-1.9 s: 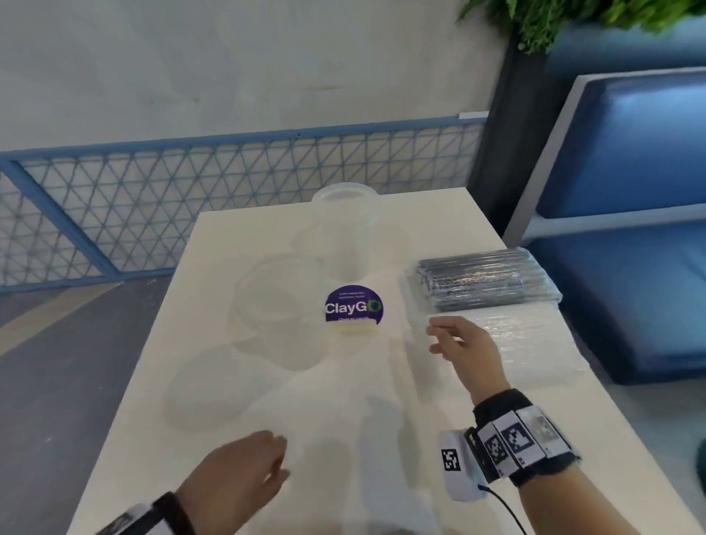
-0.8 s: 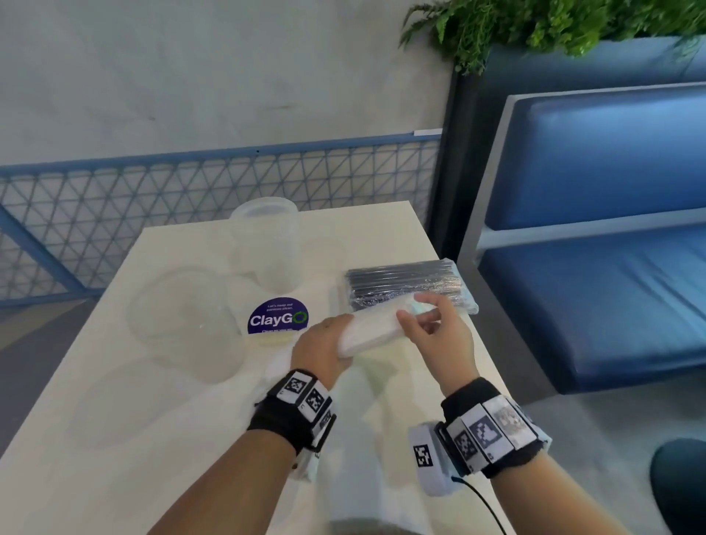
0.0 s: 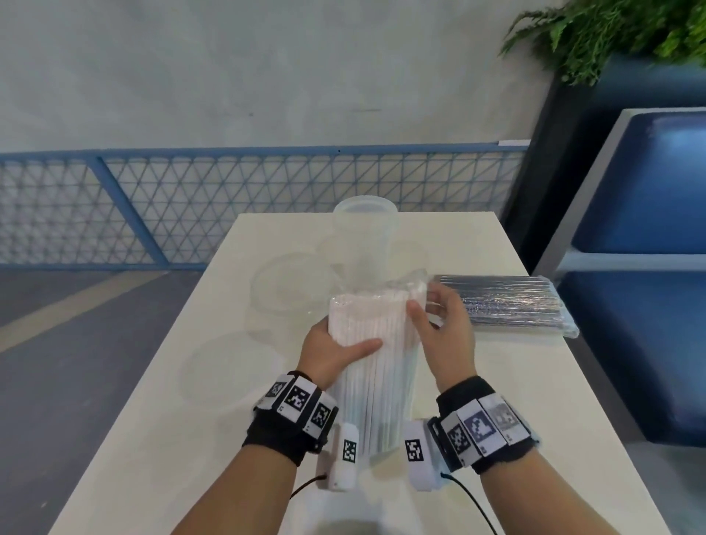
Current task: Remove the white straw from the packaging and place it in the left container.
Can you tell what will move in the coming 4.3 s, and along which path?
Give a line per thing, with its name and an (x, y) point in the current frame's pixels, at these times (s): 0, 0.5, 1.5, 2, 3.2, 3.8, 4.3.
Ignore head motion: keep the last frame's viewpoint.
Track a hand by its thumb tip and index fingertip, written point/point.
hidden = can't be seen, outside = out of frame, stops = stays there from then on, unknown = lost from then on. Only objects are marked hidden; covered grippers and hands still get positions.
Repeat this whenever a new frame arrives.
clear plastic pack of white straws: (375, 364) (380, 361) (385, 352) (388, 352) (378, 367) (381, 373) (381, 372)
left hand: (380, 342)/(360, 318) (388, 336)/(368, 311) (393, 326)/(369, 303) (394, 323)/(371, 303) (388, 343)/(369, 320) (384, 357)/(374, 330) (379, 363)/(370, 332)
right hand: (409, 301)/(428, 281) (426, 277)/(430, 271) (427, 274)/(439, 257) (439, 267)/(448, 249) (387, 312)/(385, 282) (419, 228)/(428, 232) (425, 261)/(430, 258)

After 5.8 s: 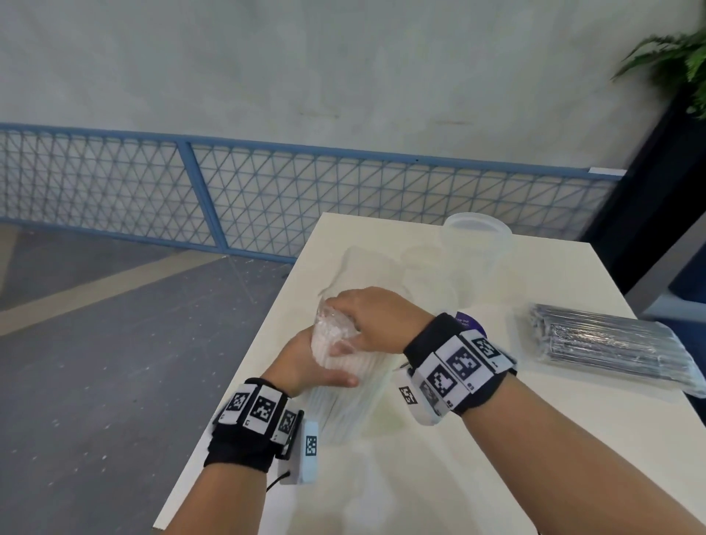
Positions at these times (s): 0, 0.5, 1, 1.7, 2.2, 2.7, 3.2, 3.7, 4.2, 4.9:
clear plastic pack of white straws: (349, 375) (358, 380) (371, 361) (347, 374) (352, 352) (362, 342) (365, 338) (365, 339) (367, 339) (356, 341)
bunch of white wrapped straws: hidden hidden hidden (339, 310) (346, 295) (372, 263) (390, 243) (402, 231) (422, 211) (460, 208)
left hand: (354, 383)/(348, 344) (369, 384)/(361, 346) (376, 370)/(369, 341) (370, 359)/(352, 315) (372, 329)/(345, 298) (380, 320)/(360, 296) (385, 321)/(369, 296) (387, 320)/(370, 299) (383, 317)/(372, 311) (352, 309)/(351, 305)
right hand: (327, 352)/(321, 319) (339, 342)/(328, 317) (376, 304)/(369, 279) (324, 314)/(335, 292) (332, 277)/(338, 265) (364, 236)/(371, 227) (367, 239)/(376, 234) (367, 242)/(379, 238) (385, 218)/(396, 214) (423, 211)/(426, 216)

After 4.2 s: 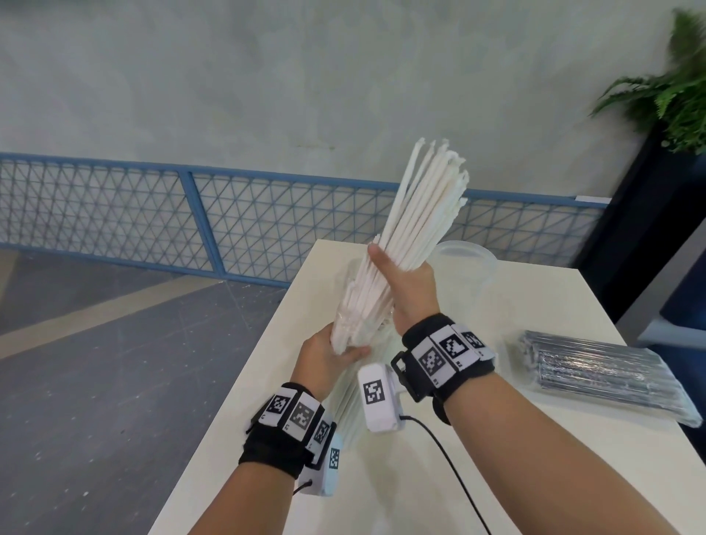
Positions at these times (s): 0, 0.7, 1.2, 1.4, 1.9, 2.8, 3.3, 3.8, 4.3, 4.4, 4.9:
clear plastic pack of white straws: (353, 367) (343, 369) (341, 357) (348, 355) (358, 355) (358, 377) (351, 387) (345, 379) (351, 382) (349, 381) (359, 375)
bunch of white wrapped straws: (404, 243) (440, 240) (492, 217) (453, 236) (423, 305) (417, 316) (413, 324) stops
bunch of white wrapped straws: hidden hidden hidden hidden hidden hidden hidden hidden hidden (370, 343) (395, 341)
left hand: (369, 346)/(357, 339) (338, 337)/(338, 333) (327, 329)/(327, 327) (336, 331)/(335, 328) (344, 333)/(342, 329) (349, 363)/(347, 346) (368, 401)/(342, 337) (371, 386)/(330, 338) (369, 397)/(344, 338) (368, 394)/(344, 337) (376, 385)/(351, 334)
right hand: (368, 249)/(379, 245) (405, 242)/(408, 247) (440, 230)/(444, 238) (415, 263)/(426, 261) (417, 310)/(439, 303) (385, 339)/(413, 293) (343, 389)/(369, 334) (367, 333)/(370, 315) (358, 372)/(370, 334) (355, 371)/(369, 331) (376, 336)/(394, 320)

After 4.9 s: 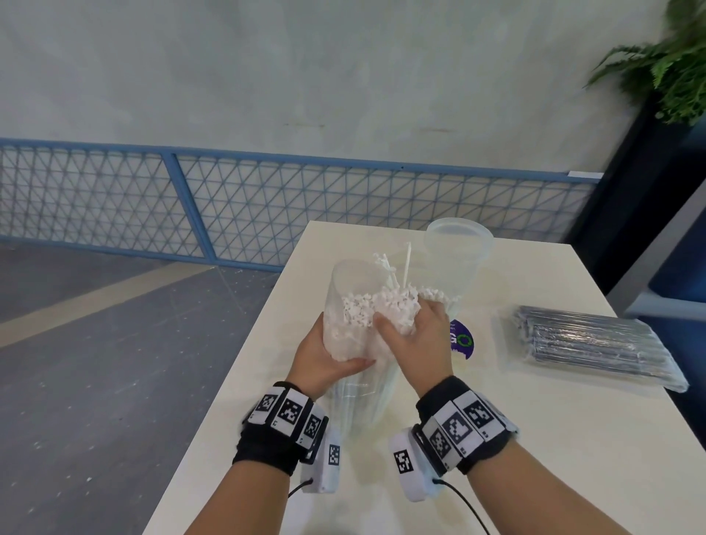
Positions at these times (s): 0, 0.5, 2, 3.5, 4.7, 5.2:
bunch of white wrapped straws: (394, 318) (408, 294) (476, 199) (504, 170) (415, 275) (421, 272)
left hand: (375, 362)/(349, 314) (378, 358)/(353, 320) (371, 343)/(351, 314) (360, 326)/(337, 304) (367, 334)/(347, 305) (365, 338)/(344, 309)
right hand: (374, 314)/(392, 297) (377, 318)/(397, 283) (438, 212)/(442, 217) (454, 202)/(478, 192) (391, 311)/(431, 240) (409, 262)/(422, 258)

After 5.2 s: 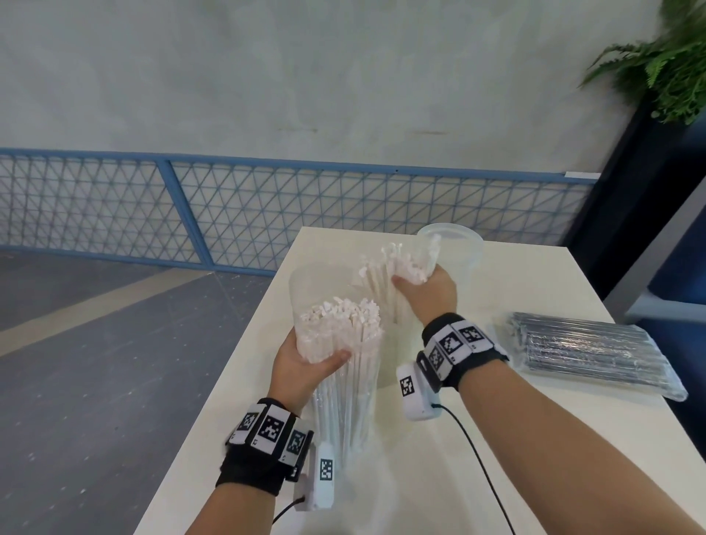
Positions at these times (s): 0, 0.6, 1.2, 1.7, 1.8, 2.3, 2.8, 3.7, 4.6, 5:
bunch of white wrapped straws: hidden hidden hidden hidden hidden (376, 343) (394, 323) (410, 299) (441, 272) (511, 204)
left hand: (348, 352)/(327, 322) (361, 361)/(340, 324) (354, 367)/(332, 324) (367, 377)/(344, 323) (365, 378)/(343, 323) (363, 378)/(343, 325) (366, 375)/(343, 323) (364, 372)/(344, 327) (363, 368)/(343, 329) (355, 362)/(337, 326)
right hand: (395, 272)/(409, 267) (357, 324)/(358, 303) (363, 355)/(367, 318) (361, 366)/(371, 338) (358, 363)/(367, 337) (350, 358)/(371, 327) (369, 290)/(387, 288) (392, 279)/(411, 268) (406, 272)/(415, 268) (469, 204)/(479, 200)

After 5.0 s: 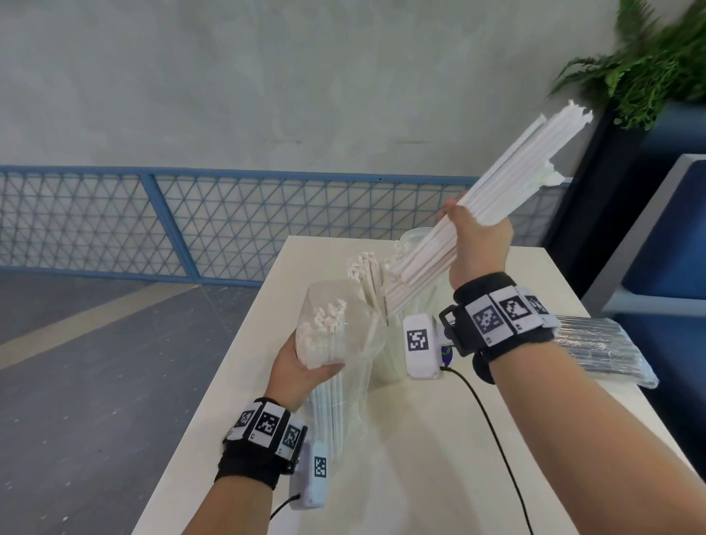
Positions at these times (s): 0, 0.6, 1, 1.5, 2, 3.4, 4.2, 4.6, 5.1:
clear plastic pack of white straws: (338, 364) (334, 363) (338, 364) (330, 369) (336, 372) (343, 378) (325, 368) stops
bunch of white wrapped straws: (483, 206) (414, 259) (403, 270) hidden hidden hidden hidden hidden hidden
bunch of white wrapped straws: hidden hidden hidden hidden hidden (394, 330) (445, 231) (391, 268) (381, 269)
left hand: (343, 364)/(325, 330) (341, 368)/(323, 334) (347, 370)/(327, 333) (348, 371)/(329, 334) (352, 377)/(336, 334) (356, 378)/(355, 364) (331, 353)/(318, 342) stops
right hand: (444, 207)/(453, 203) (400, 255)/(405, 248) (387, 275)/(398, 261) (362, 342)/(360, 323) (348, 347)/(362, 314) (371, 314)/(380, 300) (420, 207)/(430, 205) (376, 265)/(398, 251) (365, 278)/(392, 258)

